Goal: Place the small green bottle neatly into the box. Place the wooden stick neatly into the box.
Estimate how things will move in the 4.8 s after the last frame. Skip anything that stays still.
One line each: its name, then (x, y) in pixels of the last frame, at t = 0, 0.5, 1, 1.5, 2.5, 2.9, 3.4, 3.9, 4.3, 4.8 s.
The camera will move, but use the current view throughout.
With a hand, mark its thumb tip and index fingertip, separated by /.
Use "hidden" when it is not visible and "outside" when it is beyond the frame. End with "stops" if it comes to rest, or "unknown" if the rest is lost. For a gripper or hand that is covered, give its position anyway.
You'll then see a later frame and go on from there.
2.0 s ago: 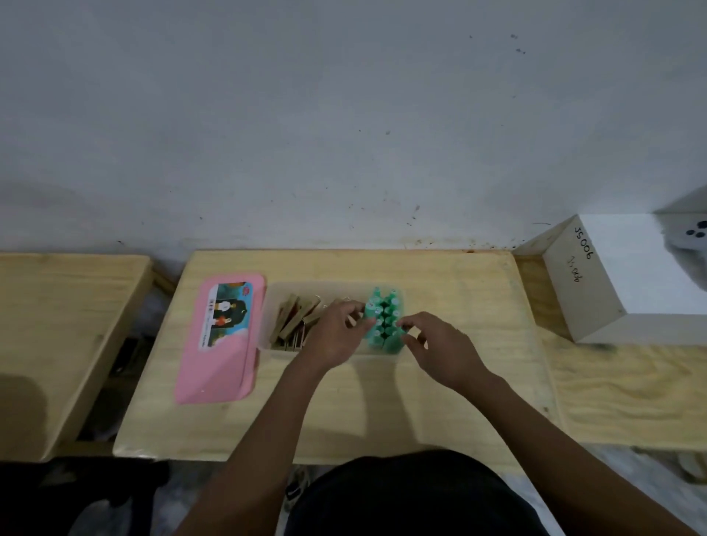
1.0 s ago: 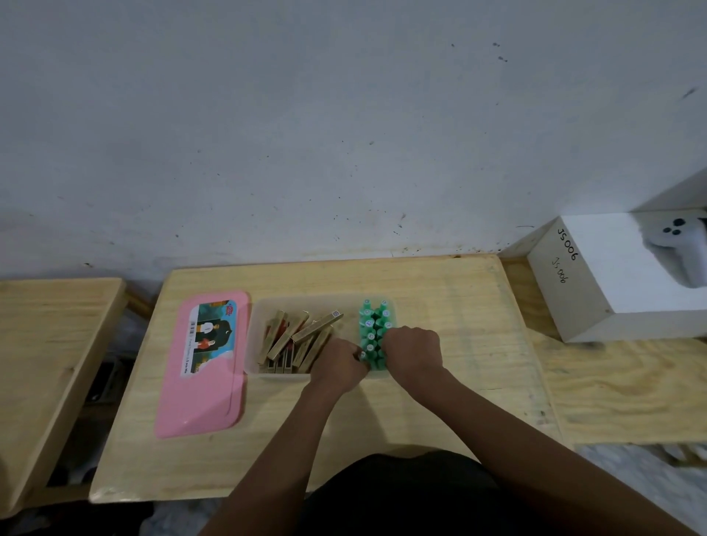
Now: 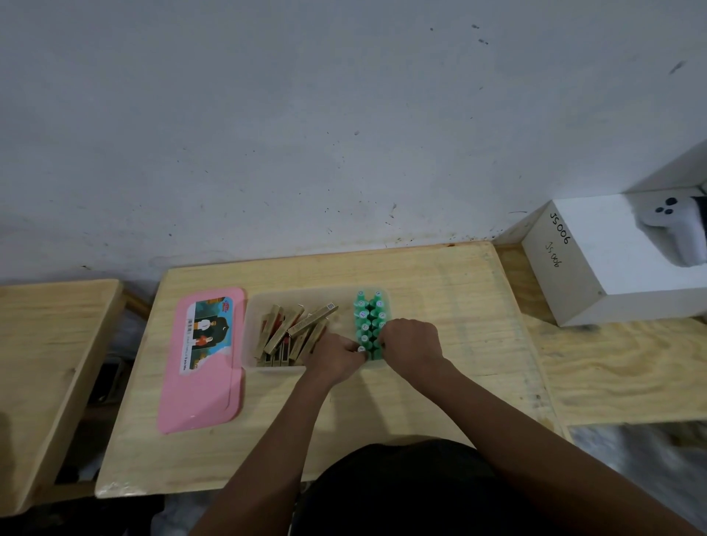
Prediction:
left hand: (366, 352)/(360, 366) (371, 351)/(360, 370) (370, 351)/(365, 353) (368, 350)/(363, 353) (244, 335)/(251, 338) (243, 335)/(254, 341) (244, 336)/(255, 336) (244, 336)/(255, 336) (243, 336)/(253, 337) (243, 335)/(249, 331)
right hand: (397, 337)/(390, 340) (384, 341)/(377, 337) (397, 337)/(394, 324) (393, 324)/(390, 312) (268, 325)/(275, 333) (265, 323)/(275, 333) (267, 328)/(267, 341) (262, 335)/(267, 349) (279, 326)/(271, 337) (309, 323)/(329, 317)

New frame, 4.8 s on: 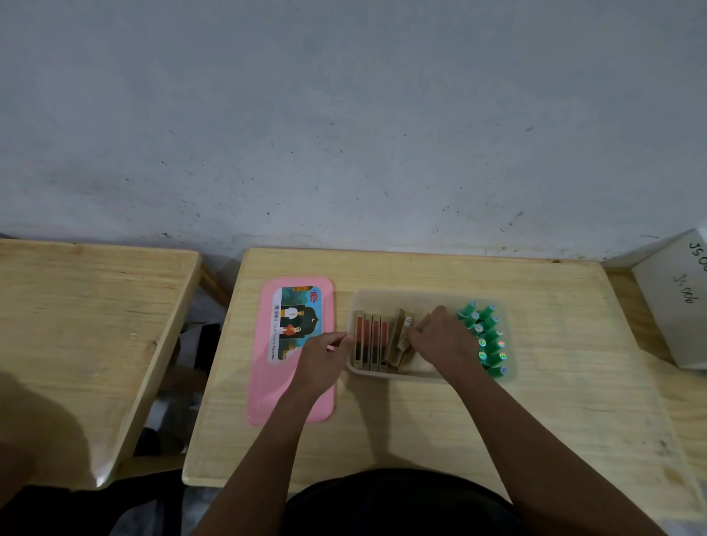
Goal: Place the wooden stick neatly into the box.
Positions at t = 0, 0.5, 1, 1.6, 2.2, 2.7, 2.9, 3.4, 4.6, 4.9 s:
wooden stick with red and black face: (418, 334) (428, 328) (420, 319) (375, 338) hidden hidden hidden hidden (376, 342) (376, 342)
left hand: (350, 333)/(351, 328) (350, 333)/(352, 329) (350, 334)/(352, 330) (350, 335)/(358, 339) (350, 335)/(359, 344) (349, 335)/(355, 338) stops
right hand: (412, 328)/(430, 324) (423, 324)/(422, 328) (419, 310)/(409, 319) (376, 325)/(382, 342) (364, 335)/(369, 339) (361, 334)/(375, 323) (360, 333)/(380, 321) (369, 335)/(371, 344) (402, 347)/(414, 341) (413, 330)/(418, 342)

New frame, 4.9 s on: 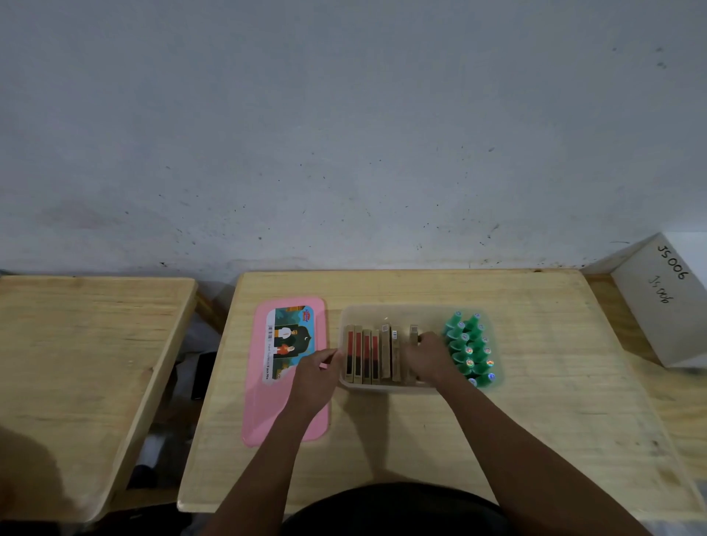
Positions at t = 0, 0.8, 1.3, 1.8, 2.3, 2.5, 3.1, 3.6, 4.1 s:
wooden stick with red and black face: (414, 345) (419, 339) (376, 354) stops
wooden stick with red and black face: (395, 354) (395, 354) (395, 354) (395, 349) (394, 345) (397, 343) (401, 326) (393, 333) (393, 331)
right hand: (403, 342)/(409, 354) (418, 318)/(398, 332) (376, 332)/(378, 344) (374, 349)/(369, 354) (389, 355)/(401, 341) (388, 354)/(403, 353) (398, 339)/(399, 327) (395, 343)/(399, 329) (404, 332)/(390, 349)

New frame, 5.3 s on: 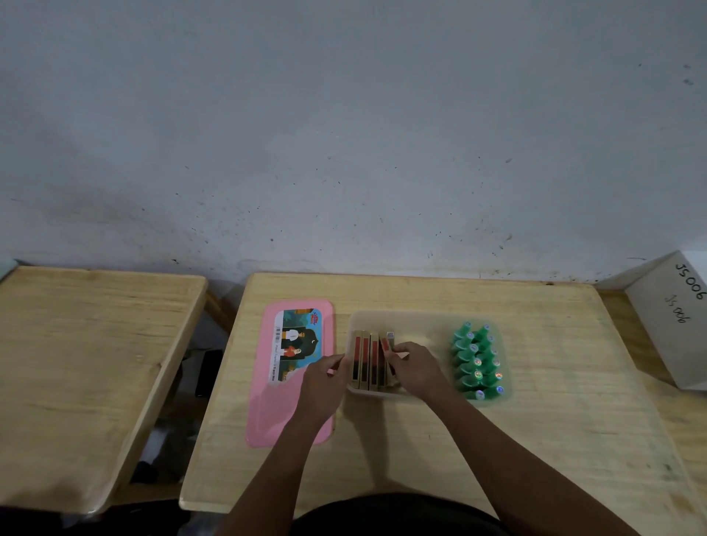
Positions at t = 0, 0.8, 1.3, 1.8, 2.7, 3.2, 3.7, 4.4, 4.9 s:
wooden stick with red and black face: (392, 350) (392, 356) (403, 349) (410, 344) (391, 364) (391, 364) (390, 379) (388, 364) (387, 365)
left hand: (349, 356)/(353, 367) (351, 356)/(355, 366) (350, 356)/(354, 366) (350, 355)/(356, 364) (349, 355)/(355, 363) (349, 356)/(356, 364) (349, 356)/(351, 368) (348, 356)/(354, 360) (293, 374)/(258, 375)
right hand: (386, 349)/(387, 357) (393, 360)/(396, 355) (397, 352)/(411, 348) (415, 337)/(409, 349) (398, 364)/(395, 377) (392, 359)/(396, 358) (367, 343)/(361, 328) (388, 357)/(393, 340) (388, 353)/(394, 348)

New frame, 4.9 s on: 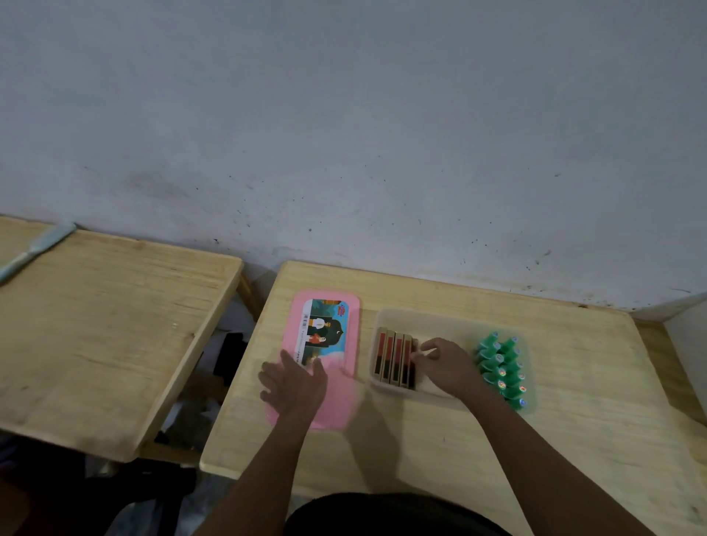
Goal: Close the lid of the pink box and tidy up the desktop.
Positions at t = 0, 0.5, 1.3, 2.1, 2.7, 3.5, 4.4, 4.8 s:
pink lid with picture sticker: (316, 358) (329, 362) (403, 285) (453, 358) stops
left hand: (317, 359)/(283, 356) (306, 361)/(290, 371) (371, 286)/(369, 292) (381, 338)/(367, 355) (382, 345)/(376, 351) (409, 343)/(397, 311) (415, 341)/(407, 315) (409, 338)/(401, 317)
right hand: (412, 351)/(418, 348) (390, 393)/(391, 389) (455, 305)/(445, 301) (491, 325)/(508, 318) (501, 332)/(517, 327) (492, 337)/(500, 324) (488, 341)/(499, 326) (499, 340)/(515, 328)

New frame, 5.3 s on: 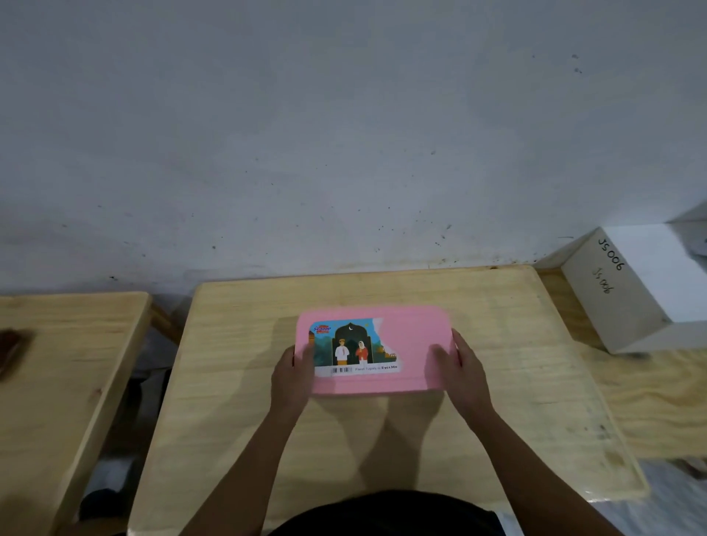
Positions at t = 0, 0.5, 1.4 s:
pink lid with picture sticker: (376, 349) (379, 289) (375, 281)
clear plastic box: (376, 372) (381, 307) (377, 299)
left hand: (309, 343)/(313, 351) (319, 285)/(324, 294) (324, 274)/(313, 272)
right hand: (435, 344)/(434, 334) (436, 286)/(434, 279) (419, 269)/(425, 276)

